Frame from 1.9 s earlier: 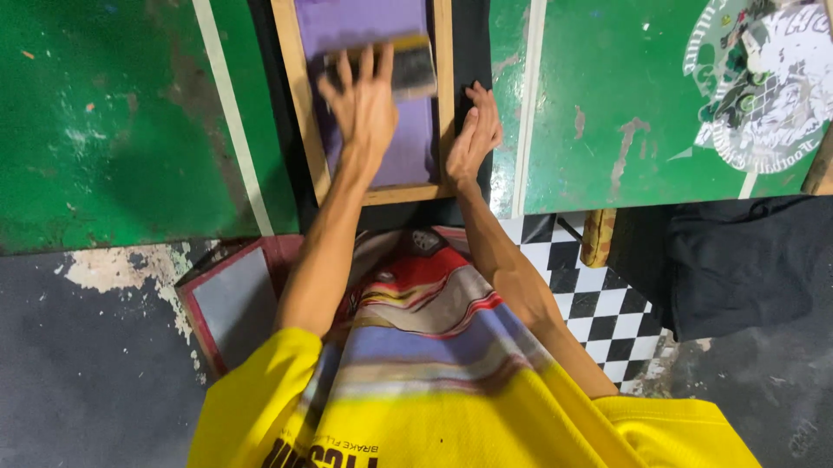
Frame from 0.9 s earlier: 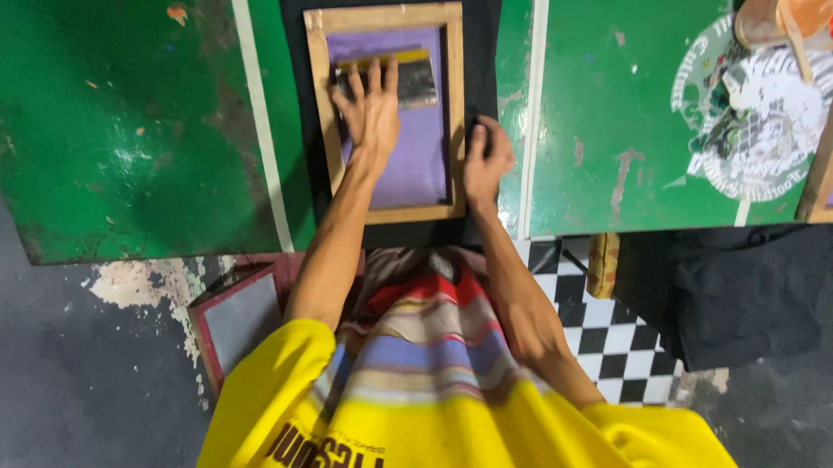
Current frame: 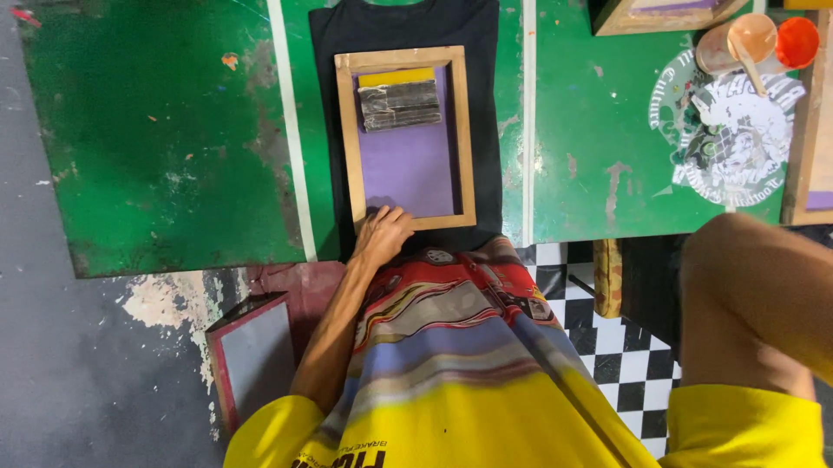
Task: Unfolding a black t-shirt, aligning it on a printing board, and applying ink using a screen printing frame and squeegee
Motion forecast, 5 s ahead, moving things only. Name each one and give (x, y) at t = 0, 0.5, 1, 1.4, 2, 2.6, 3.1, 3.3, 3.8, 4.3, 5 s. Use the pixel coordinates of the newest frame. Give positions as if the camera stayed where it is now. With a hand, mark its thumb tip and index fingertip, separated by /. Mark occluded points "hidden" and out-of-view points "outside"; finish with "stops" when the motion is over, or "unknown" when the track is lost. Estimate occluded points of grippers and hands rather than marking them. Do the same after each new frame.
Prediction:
small wooden printing frame with purple screen: (406, 140) (402, 145) (392, 143) (390, 144) (445, 148) (609, 165) (620, 158) (616, 123) stops
black t-shirt: (409, 130) (409, 130) (409, 130) (409, 130) (409, 130) (409, 130) (409, 130) (409, 130) (391, 134) (479, 194) (720, 330)
left hand: (409, 230)/(406, 221) (402, 223)/(399, 202) (394, 237)/(392, 219) (386, 221)/(377, 208) (394, 178)/(380, 169) (564, 180)/(547, 170) (569, 174)/(542, 160) (491, 171)/(466, 162) (322, 167)/(305, 166) (381, 179)/(376, 179) (661, 266)/(661, 259)
right hand: (779, 232)/(783, 228) (462, 229)/(476, 203) (432, 233)/(439, 220) (427, 219)/(434, 210) (500, 159)/(513, 143) (662, 176)/(671, 170) (660, 168)/(686, 156) (607, 157)/(613, 155) (469, 153)/(475, 153) (574, 218)/(570, 216) (767, 419)/(747, 408)

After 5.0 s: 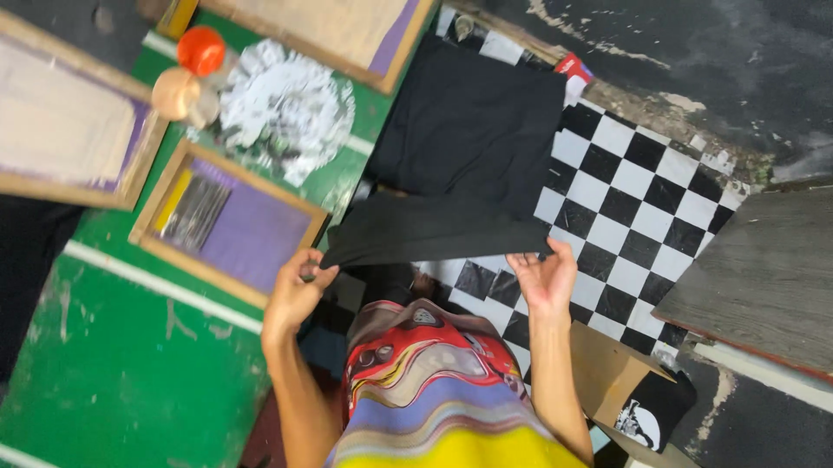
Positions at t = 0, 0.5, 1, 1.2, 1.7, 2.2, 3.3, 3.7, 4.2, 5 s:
black t-shirt: (436, 230) (465, 81) (470, 90) (470, 90) hidden hidden hidden hidden hidden hidden
pile of black t-shirts: (475, 124) (475, 124) (463, 100) (466, 101) (473, 114) (467, 119) (240, 366) outside outside outside
black t-shirt with white lettering: hidden hidden hidden hidden hidden hidden (243, 376) outside outside outside
left hand: (335, 266)/(326, 264) (397, 59)/(376, 39) (439, 130)/(426, 119) (441, 124)/(427, 115) (440, 126)/(428, 115) (454, 132)/(446, 130) (286, 382)/(283, 379) outside outside outside
right hand: (548, 237)/(540, 237) (546, 62)/(555, 65) (422, 31)/(435, 6) (420, 39)/(437, 24) (433, 73)/(446, 66) (454, 126)/(455, 104) (212, 345)/(212, 390) outside outside outside

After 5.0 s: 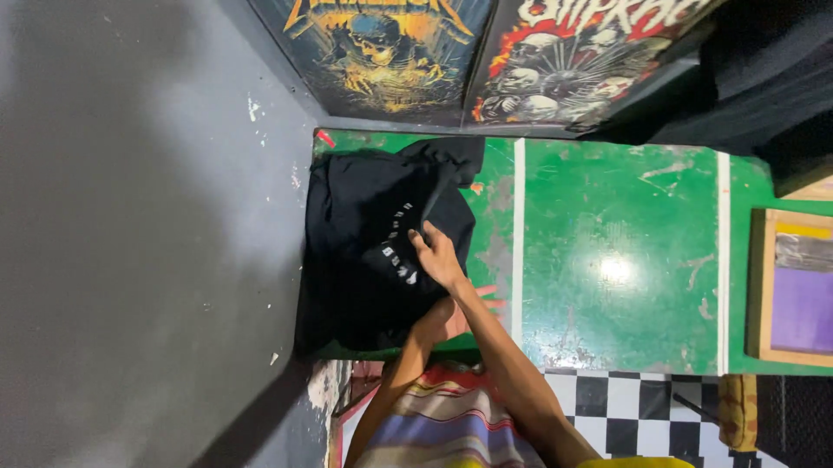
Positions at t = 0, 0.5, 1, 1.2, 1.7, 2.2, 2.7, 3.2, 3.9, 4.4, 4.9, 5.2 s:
black t-shirt with white lettering: (410, 247) (488, 261) (651, 334) (654, 327) (681, 335) (724, 337) (733, 337) (734, 349) (719, 340) (742, 345) (747, 352) (750, 352)
left hand: (466, 301)/(484, 303) (519, 321)/(525, 321) (608, 332)/(597, 325) (601, 323)/(587, 313) (631, 309)/(618, 281) (726, 289)/(741, 279) (736, 318)/(710, 330) (748, 324)/(725, 333) (762, 361)/(741, 332) (768, 357)/(758, 349) (766, 308)/(760, 295) (784, 281)/(775, 262)
right hand: (413, 232)/(417, 236) (551, 308)/(540, 306) (688, 318)/(696, 321) (694, 316)/(696, 318) (710, 308)/(703, 298) (725, 329)/(724, 334) (736, 363)/(734, 364) (737, 353)/(741, 357) (750, 347)/(757, 361) (765, 349)/(768, 359) (751, 348)/(760, 356) (760, 329)/(772, 345)

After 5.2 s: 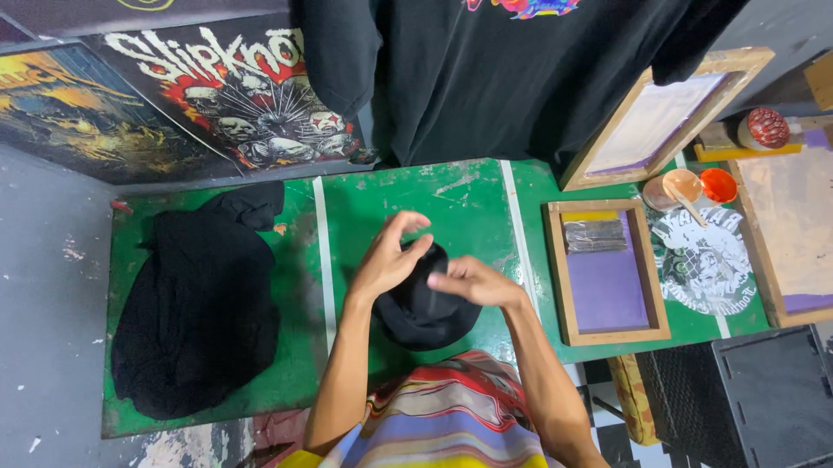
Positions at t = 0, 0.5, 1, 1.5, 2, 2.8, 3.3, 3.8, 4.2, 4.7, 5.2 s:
black t-shirt with white lettering: (424, 302) (449, 241) (446, 243) (437, 262) (447, 262) (439, 258) (436, 262) (450, 267) (441, 277) (457, 283) (457, 285)
left hand: (428, 233)/(426, 219) (418, 237)/(408, 254) (431, 256)/(411, 246) (396, 233)/(423, 248) (405, 240)/(436, 232) (398, 259)/(393, 253) (384, 277)/(384, 262) (397, 304)/(409, 281) (401, 321)/(404, 310) (426, 284)/(413, 286) (398, 268)/(402, 272)
right hand: (428, 279)/(440, 290) (501, 234)/(489, 186) (484, 212)/(495, 184) (497, 218)/(484, 260) (526, 232)/(475, 217) (436, 269)/(456, 253) (472, 292)/(478, 284) (510, 294)/(506, 279) (485, 325)/(487, 325) (485, 286)/(468, 300) (480, 280)/(488, 277)

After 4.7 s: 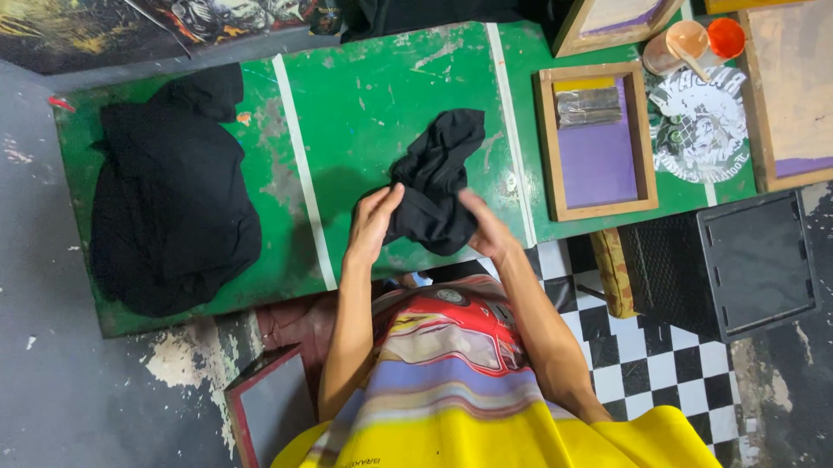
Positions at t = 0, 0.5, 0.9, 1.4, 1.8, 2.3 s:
black t-shirt with white lettering: (436, 185) (437, 187) (443, 175) (471, 161) (463, 159) (436, 165)
left hand: (403, 188)/(392, 191) (372, 171)/(376, 175) (407, 188)/(391, 173) (466, 178)/(464, 178) (461, 165)/(467, 160) (405, 172)/(410, 165)
right hand: (463, 185)/(448, 203) (460, 181)/(469, 177) (479, 158)/(476, 154) (480, 168)/(480, 164) (457, 190)/(463, 181) (489, 133)/(487, 122)

